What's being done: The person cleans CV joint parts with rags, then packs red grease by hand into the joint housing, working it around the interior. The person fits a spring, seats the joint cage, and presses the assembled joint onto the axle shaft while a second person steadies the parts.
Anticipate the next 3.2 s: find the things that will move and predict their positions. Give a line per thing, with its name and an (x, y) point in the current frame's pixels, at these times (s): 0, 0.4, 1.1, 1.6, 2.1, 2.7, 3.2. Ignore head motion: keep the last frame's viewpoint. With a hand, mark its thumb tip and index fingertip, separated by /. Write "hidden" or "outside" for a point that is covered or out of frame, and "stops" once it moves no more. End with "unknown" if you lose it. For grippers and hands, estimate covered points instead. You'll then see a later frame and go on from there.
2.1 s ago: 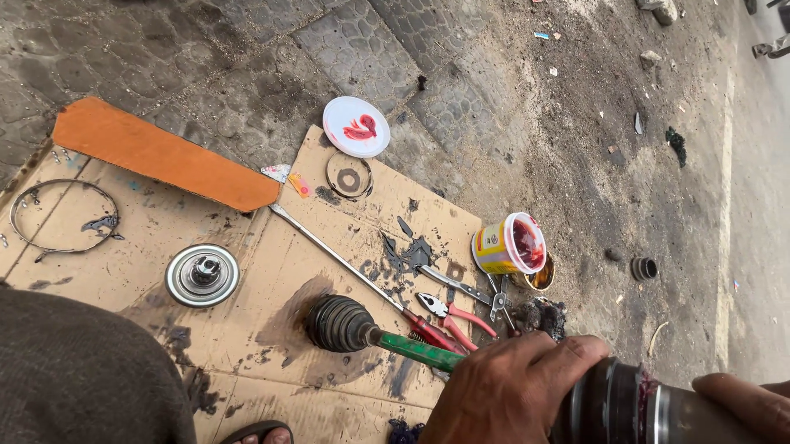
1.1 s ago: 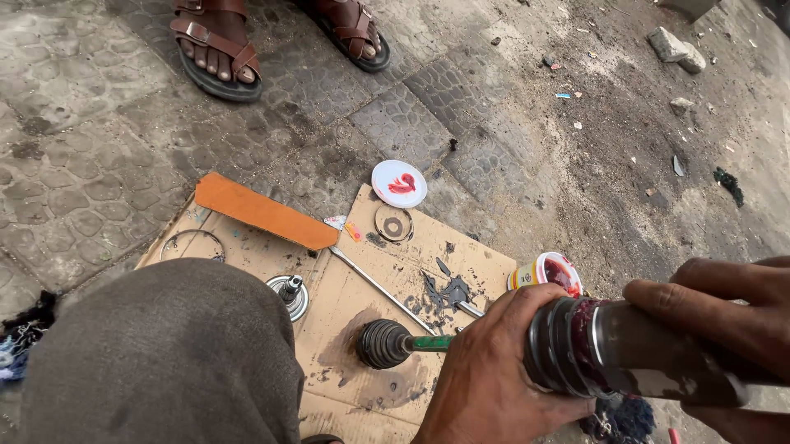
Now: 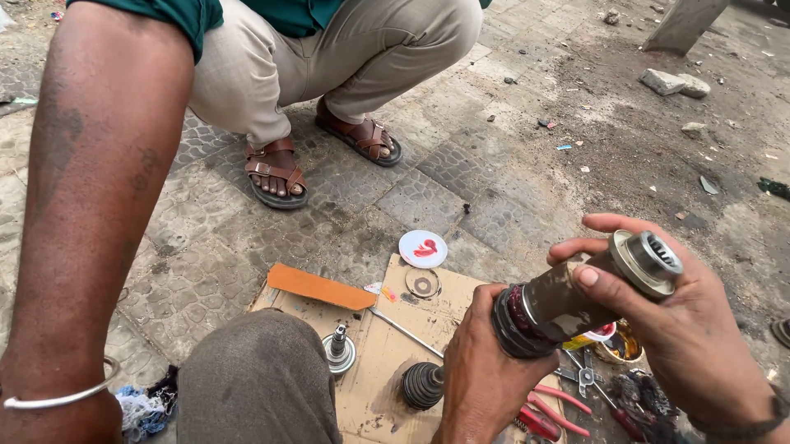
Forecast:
metal CV joint housing: (590, 290) (611, 285) (560, 269) (562, 264) (553, 256) (556, 251) (550, 242)
green axle shaft with black rubber boots: (463, 360) (443, 352) (430, 340) (456, 341) (461, 348) (459, 347) (464, 340)
left hand: (559, 354)/(512, 295) (558, 346)/(514, 288) (529, 334)/(490, 277) (525, 307)/(509, 265) (531, 239)/(547, 263) (551, 245)/(553, 257) (557, 242)/(540, 238)
right hand: (603, 272)/(609, 225) (622, 259)/(625, 244) (557, 254)/(565, 226) (554, 256)/(556, 222) (547, 274)/(548, 199) (537, 340)/(543, 314) (525, 326)/(524, 311)

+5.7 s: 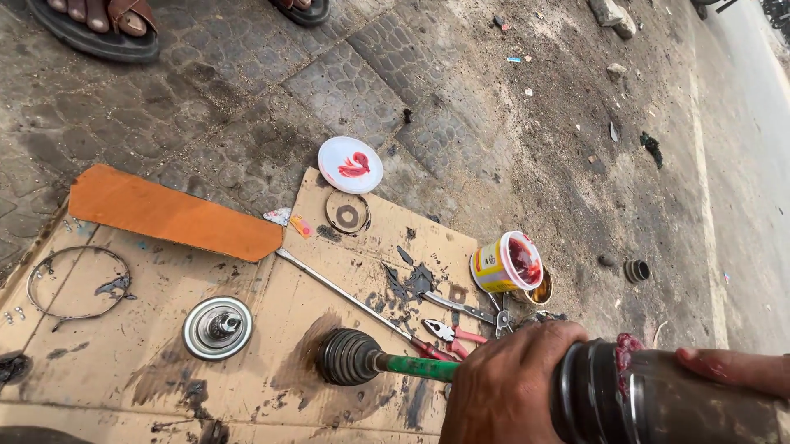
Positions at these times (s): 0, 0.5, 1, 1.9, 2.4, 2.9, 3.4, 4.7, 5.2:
metal CV joint housing: hidden hidden outside (707, 430) outside outside outside outside outside
green axle shaft with black rubber boots: (442, 370) (477, 370) (508, 395) outside (475, 435) outside outside outside outside
left hand: (617, 417)/(583, 335) (661, 441)/(611, 351) outside/(657, 352) outside/(633, 394) outside/(640, 385) outside/(655, 410) outside/(707, 418) outside/(710, 384) outside/(757, 423)

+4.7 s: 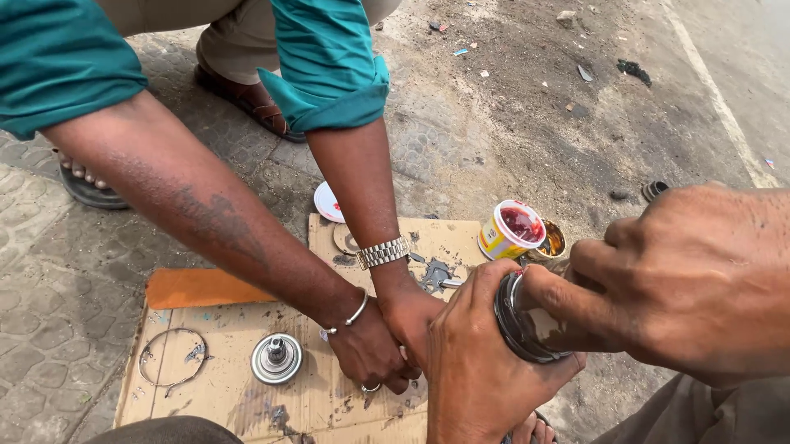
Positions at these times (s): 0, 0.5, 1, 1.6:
metal CV joint housing: (549, 314) (557, 326) outside (520, 352)
green axle shaft with black rubber boots: (457, 339) (452, 362) (403, 429) (423, 424)
left hand: (581, 356)/(515, 266) (598, 373)/(531, 278) (537, 412)/(417, 352) (566, 377)/(472, 307)
right hand: (597, 349)/(520, 273) (634, 360)/(550, 291) outside/(474, 376) (588, 324)/(489, 318)

